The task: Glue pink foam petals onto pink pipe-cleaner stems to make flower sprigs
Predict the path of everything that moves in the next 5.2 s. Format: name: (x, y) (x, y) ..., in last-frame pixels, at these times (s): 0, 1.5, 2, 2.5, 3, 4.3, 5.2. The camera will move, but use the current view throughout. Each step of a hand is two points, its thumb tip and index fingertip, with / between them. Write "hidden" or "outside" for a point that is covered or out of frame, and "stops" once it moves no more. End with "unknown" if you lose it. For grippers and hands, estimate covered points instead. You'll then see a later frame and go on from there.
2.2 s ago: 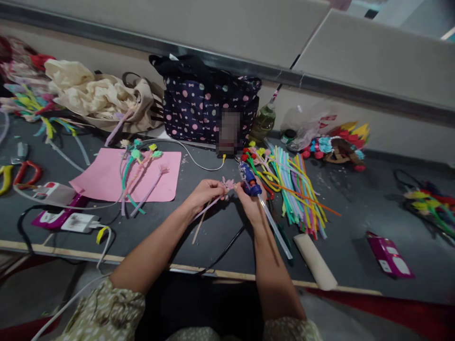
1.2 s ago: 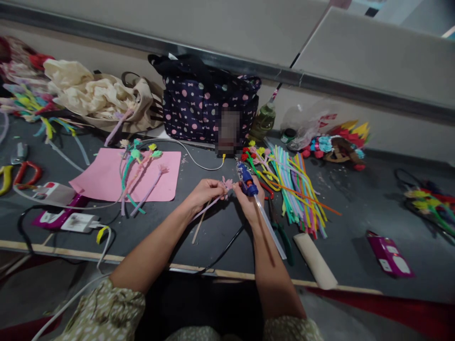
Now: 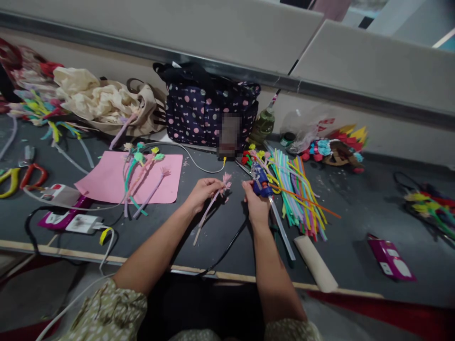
blue hot glue gun: (261, 184) (249, 186) (243, 188) (252, 189) (243, 188) (249, 186) (236, 190)
pink pipe-cleaner flower sprig: (215, 197) (216, 189) (222, 192) (229, 191) (223, 193) (205, 186) (206, 186)
left hand: (227, 184)/(225, 189) (222, 179)/(222, 180) (227, 182)/(226, 181) (198, 167)/(195, 168) (227, 181)/(221, 183) (212, 172)/(211, 172) (215, 175)/(213, 178)
right hand: (245, 181)/(248, 184) (231, 186)/(234, 187) (226, 188)/(229, 190) (233, 186)/(237, 187) (227, 187)/(230, 189) (235, 185)/(236, 189) (224, 191)/(222, 191)

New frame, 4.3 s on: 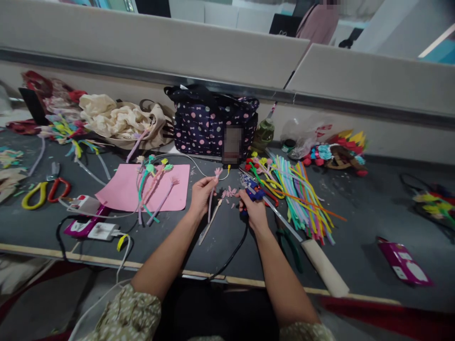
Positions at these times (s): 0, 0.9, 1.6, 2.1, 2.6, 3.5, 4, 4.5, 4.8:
blue hot glue gun: (253, 191) (242, 196) (241, 196) (241, 196) (242, 196) (242, 197) (241, 197) (253, 191) (241, 194)
right hand: (240, 191)/(241, 195) (231, 196)/(229, 197) (229, 198)/(228, 202) (229, 198)/(230, 203) (229, 198)/(230, 201) (229, 199)/(231, 204) (228, 198)/(231, 205) (240, 191)/(244, 193) (237, 200)/(240, 198)

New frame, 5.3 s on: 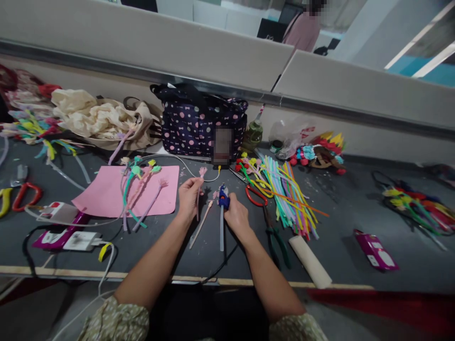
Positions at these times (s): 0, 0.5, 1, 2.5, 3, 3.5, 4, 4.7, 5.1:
blue hot glue gun: (224, 198) (241, 193) (243, 192) (253, 192) (248, 192) (247, 193) (246, 192) stops
pink pipe-cleaner flower sprig: (199, 189) (211, 196) (213, 199) (213, 205) stops
left hand: (204, 180)/(201, 182) (217, 187)/(215, 187) (221, 192)/(221, 193) (223, 196)/(219, 199) (224, 199)/(220, 201) stops
right hand: (224, 206)/(226, 201) (228, 195)/(232, 195) (228, 195)/(233, 194) (236, 192)/(238, 193) (234, 193)/(237, 194) stops

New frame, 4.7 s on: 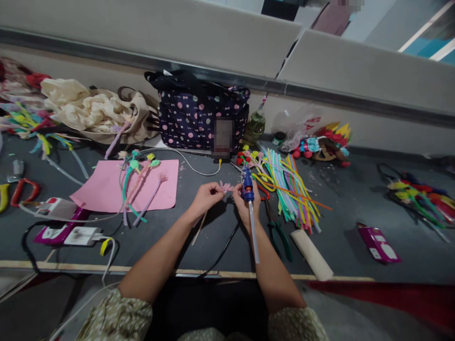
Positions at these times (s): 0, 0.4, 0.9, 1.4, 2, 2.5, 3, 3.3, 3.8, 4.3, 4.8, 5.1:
blue hot glue gun: (247, 187) (245, 187) (245, 186) (249, 188) (246, 186) (242, 189) (251, 188) (252, 188) (255, 186) (236, 191) stops
pink pipe-cleaner flower sprig: (215, 199) (215, 198) (216, 198) (215, 198) (210, 193) (207, 191) (213, 201) (213, 202) (212, 196) stops
left hand: (225, 195)/(221, 197) (225, 196)/(222, 198) (225, 196)/(221, 198) (224, 193)/(220, 196) (218, 182)/(215, 184) (213, 178)/(213, 180) (223, 189)/(223, 192) (224, 191)/(224, 193) (221, 183)/(219, 187) (214, 180)/(211, 181) stops
right hand: (236, 188)/(240, 188) (235, 191)/(238, 188) (234, 191)/(238, 188) (236, 188)/(240, 187) (234, 186)/(230, 190) (229, 188)/(228, 192) (234, 186)/(235, 187) (234, 186)/(236, 187) (243, 184)/(236, 188) (224, 192)/(224, 197) (221, 195)/(222, 195) (220, 194)/(222, 195)

